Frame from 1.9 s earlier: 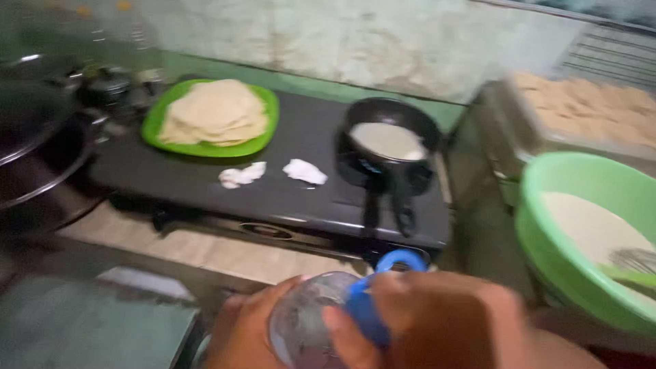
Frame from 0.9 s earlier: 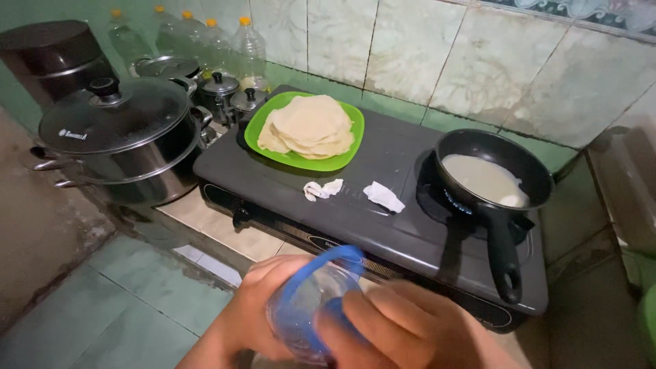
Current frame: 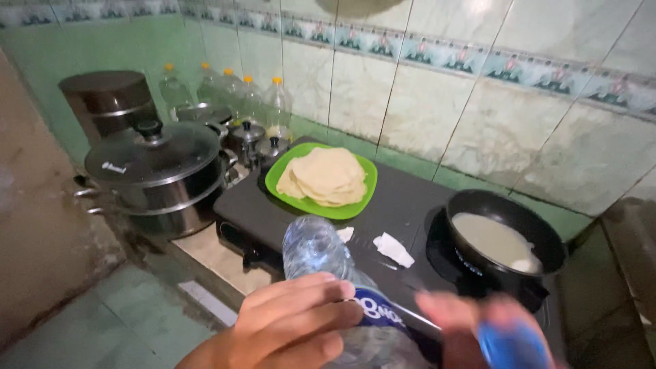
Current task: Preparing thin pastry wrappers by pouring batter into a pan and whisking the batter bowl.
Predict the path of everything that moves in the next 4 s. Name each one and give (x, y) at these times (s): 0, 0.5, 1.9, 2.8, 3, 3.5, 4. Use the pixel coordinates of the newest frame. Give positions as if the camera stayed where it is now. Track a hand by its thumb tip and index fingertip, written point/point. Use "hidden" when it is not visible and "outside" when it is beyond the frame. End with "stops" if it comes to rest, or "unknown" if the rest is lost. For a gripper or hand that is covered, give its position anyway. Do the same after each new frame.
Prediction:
clear plastic water bottle with blue label: (346, 302) (403, 266) (379, 291) (391, 287) (390, 288) (369, 320) (328, 333)
blue bottle cap: (512, 346) (473, 224) (468, 235) (509, 229) (513, 227) (438, 257) outside
left hand: (332, 345)/(332, 331) (401, 334)/(393, 317) (373, 364)/(354, 351) outside outside outside/(343, 364) (351, 363)/(340, 274)
right hand: (555, 363)/(490, 313) (523, 225)/(443, 202) (531, 234)/(432, 213) (593, 238)/(462, 211) (605, 236)/(462, 207) (494, 247)/(410, 237) outside/(356, 329)

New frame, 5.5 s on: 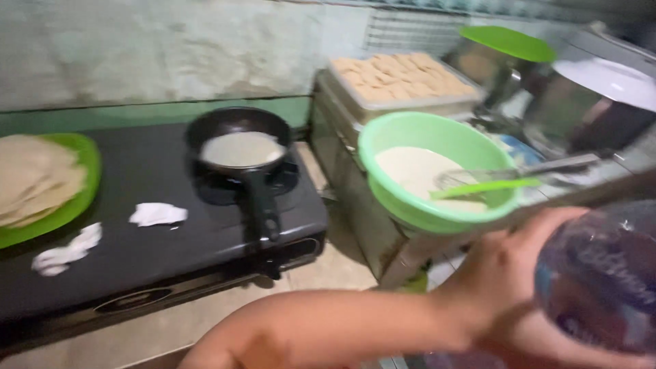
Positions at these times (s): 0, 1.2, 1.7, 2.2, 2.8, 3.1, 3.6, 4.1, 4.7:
left hand: (613, 361)/(565, 236) outside (409, 317)/(416, 304) (173, 228)/(184, 223) (158, 213)/(161, 201) (163, 189)/(130, 163) (174, 188)/(131, 161) (164, 192)/(146, 165) (181, 194)/(135, 170)

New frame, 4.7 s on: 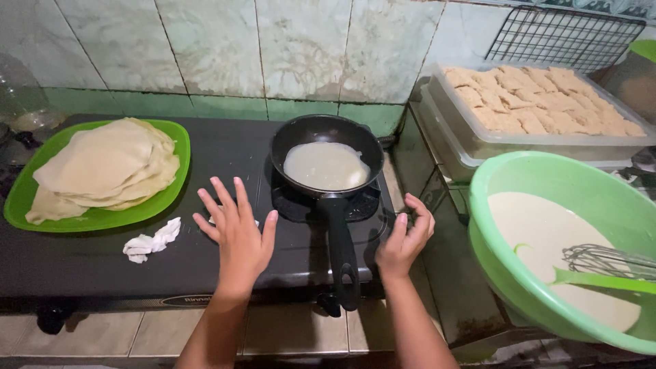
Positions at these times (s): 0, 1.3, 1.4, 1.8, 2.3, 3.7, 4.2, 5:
green plastic ladle: (603, 281) (603, 281) (603, 281) (603, 281) (603, 281) (603, 281) (603, 281) (646, 273)
left hand: (274, 213)/(235, 181) (257, 210)/(222, 179) (257, 209)/(230, 179) (254, 210)/(254, 187) (269, 216)/(247, 182) (603, 237)/(617, 194) (641, 245)/(654, 247) outside
right hand: (401, 215)/(409, 200) (402, 215)/(407, 202) (401, 215)/(406, 202) (402, 215)/(406, 202) (387, 213)/(404, 194) (646, 228)/(652, 226) outside outside

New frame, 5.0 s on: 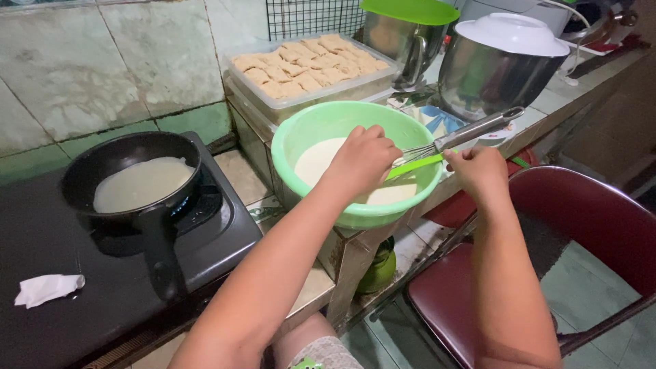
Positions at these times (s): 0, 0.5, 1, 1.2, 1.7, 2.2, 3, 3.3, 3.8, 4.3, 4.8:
metal whisk: (443, 142) (443, 142) (434, 145) (404, 128) (398, 136) (430, 141) (426, 132) (394, 160) (381, 139) (411, 124) (427, 138)
green plastic ladle: (410, 166) (355, 123) (327, 126) (332, 124) (333, 131) (328, 130) (318, 124) (322, 127) (327, 130) (327, 131) (307, 140)
left hand: (388, 165)/(393, 160) (366, 136)/(359, 119) (333, 130)/(321, 120) (336, 130)/(326, 116) (338, 134)/(329, 121) (331, 139)/(320, 126) (320, 132)/(314, 118) (321, 132)/(317, 118) (325, 136)/(320, 119) (328, 136)/(320, 124) (306, 117)/(296, 114)
right hand: (445, 153)/(456, 166) (458, 127)/(457, 155) (512, 76)/(498, 94) (485, 75)/(470, 90) (463, 87)/(460, 89) (473, 88)/(467, 91) (480, 75)/(475, 79) (437, 96)/(431, 100) (431, 84)/(432, 90) (477, 65)/(471, 76) (489, 70)/(484, 82)

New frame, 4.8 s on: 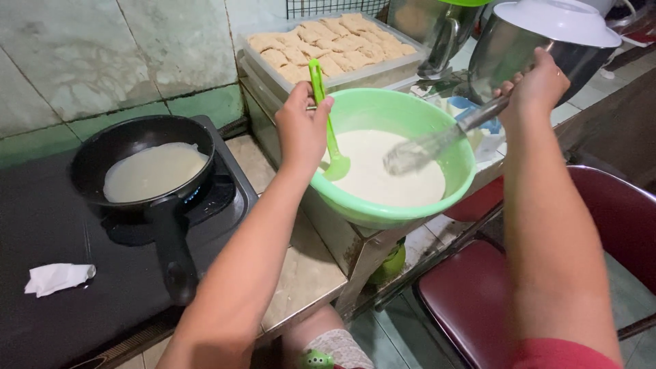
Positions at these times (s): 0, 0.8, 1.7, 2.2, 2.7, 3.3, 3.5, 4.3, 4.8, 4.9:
metal whisk: (461, 127) (454, 126) (432, 124) (456, 121) (404, 147) (422, 163) (388, 157) (446, 156) (343, 151) (348, 153)
green plastic ladle: (327, 123) (331, 117) (343, 120) (342, 127) (338, 126) (337, 126) (337, 126) (337, 125) (323, 108) (330, 118)
left hand: (331, 99)/(319, 95) (326, 102)/(325, 100) (339, 108)/(336, 102) (342, 113)/(338, 109) (341, 115)/(337, 109) (339, 115)/(335, 109) (339, 114)/(335, 108) (338, 114)/(335, 109) (333, 111)/(331, 100) (333, 110)/(331, 104)
right hand: (535, 53)/(528, 67) (523, 65)/(514, 67) (496, 63)/(488, 63) (481, 31)/(490, 58) (394, 58)/(419, 86) (443, 104)/(487, 113) (412, 95)/(453, 114) (491, 109)/(529, 105) (329, 87)/(357, 121) (345, 83)/(371, 118)

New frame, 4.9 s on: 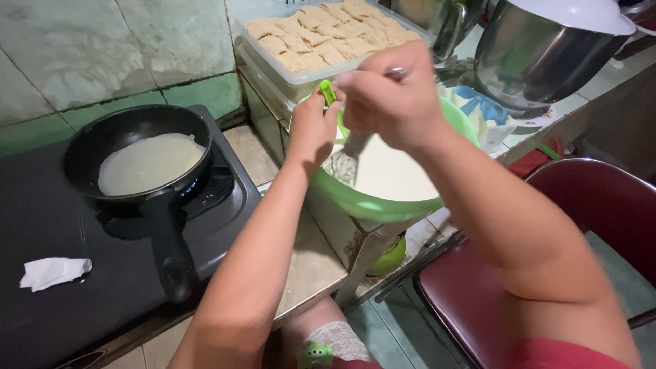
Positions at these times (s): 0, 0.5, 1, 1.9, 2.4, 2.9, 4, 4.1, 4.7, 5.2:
metal whisk: (355, 144) (474, 132) (367, 150) (460, 104) (446, 77) (362, 54) (446, 80) (453, 82) (410, 111) (447, 107)
green plastic ladle: (334, 109) (340, 115) (338, 115) (379, 151) (413, 191) (411, 188) (410, 189) (410, 190) (341, 135) (366, 103)
left hand: (338, 101)/(336, 94) (339, 102)/(338, 99) (339, 101)/(336, 95) (378, 153)/(387, 143) (402, 197)/(421, 187) (405, 198)/(420, 185) (413, 198)/(422, 180) (413, 198)/(421, 180) (344, 139)/(338, 132) (373, 107)/(367, 93)
right hand: (352, 72)/(378, 107) (536, 75)/(569, 63) (360, 83)/(398, 112) (457, 18)/(475, 42) outside outside unknown

